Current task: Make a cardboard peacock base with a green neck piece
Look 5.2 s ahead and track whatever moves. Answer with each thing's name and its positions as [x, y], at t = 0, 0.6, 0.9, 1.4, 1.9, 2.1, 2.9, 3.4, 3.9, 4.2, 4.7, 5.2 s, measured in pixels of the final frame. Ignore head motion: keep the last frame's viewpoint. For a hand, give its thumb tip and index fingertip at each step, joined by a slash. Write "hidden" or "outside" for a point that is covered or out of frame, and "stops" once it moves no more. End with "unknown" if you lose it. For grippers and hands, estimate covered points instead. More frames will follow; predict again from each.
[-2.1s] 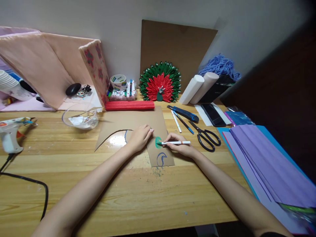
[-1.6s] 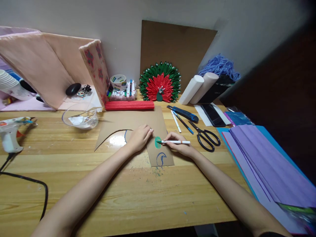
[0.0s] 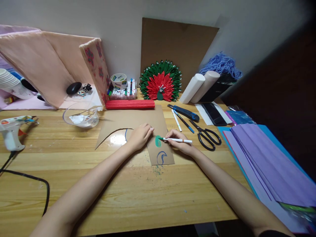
right hand: [168, 140]/[168, 140] [168, 141]/[169, 142] [168, 141]/[169, 141] [168, 141]/[171, 142] [168, 142]/[169, 142] [168, 142]/[169, 142] [167, 146]/[169, 145] [167, 148]/[169, 146] [167, 147]/[170, 146] [167, 147]/[170, 146] [168, 146]/[171, 145] [168, 144]/[170, 143]

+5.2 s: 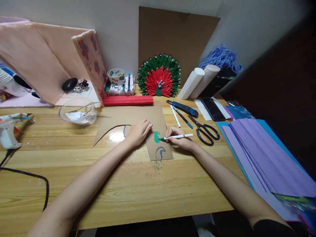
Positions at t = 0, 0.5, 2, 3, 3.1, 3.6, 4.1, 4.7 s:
right hand: [167, 139]/[169, 139] [166, 142]/[169, 140] [166, 137]/[164, 136] [165, 141]/[162, 140] [165, 141]/[163, 139] [166, 135]/[165, 134] stops

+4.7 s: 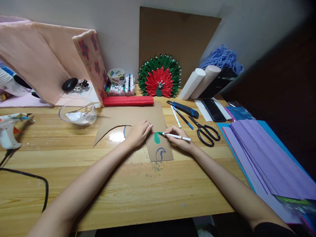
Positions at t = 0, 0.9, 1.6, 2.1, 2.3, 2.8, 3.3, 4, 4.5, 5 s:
white marker with green tip: [175, 136] [176, 135] [178, 137] [179, 134] [177, 132] [174, 129] stops
right hand: [167, 136]/[166, 136] [168, 135]/[168, 135] [169, 136]/[171, 137] [170, 133]/[170, 133] [167, 130]/[167, 130] [161, 127]/[167, 132] stops

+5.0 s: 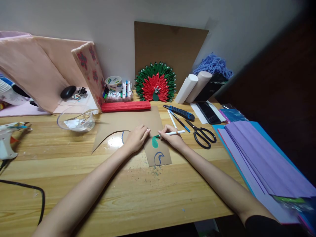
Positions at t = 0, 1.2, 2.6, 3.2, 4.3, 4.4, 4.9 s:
right hand: [158, 132]/[164, 136] [159, 131]/[165, 136] [160, 131]/[166, 135] [161, 131]/[167, 136] [157, 136]/[162, 138] [156, 137]/[162, 138] [156, 140]/[163, 141]

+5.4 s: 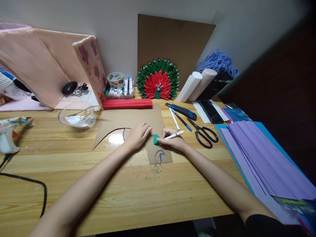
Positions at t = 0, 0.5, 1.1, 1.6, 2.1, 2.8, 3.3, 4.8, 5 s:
white marker with green tip: [170, 137] [171, 137] [173, 139] [175, 132] [173, 135] [173, 135] [173, 136] [173, 131] [173, 133]
right hand: [157, 140]/[164, 141] [158, 138]/[165, 140] [158, 138]/[162, 139] [161, 130]/[169, 135] [161, 134]/[167, 138] [161, 136]/[168, 139] [159, 137]/[167, 141] [162, 131]/[164, 131] [161, 131]/[165, 133]

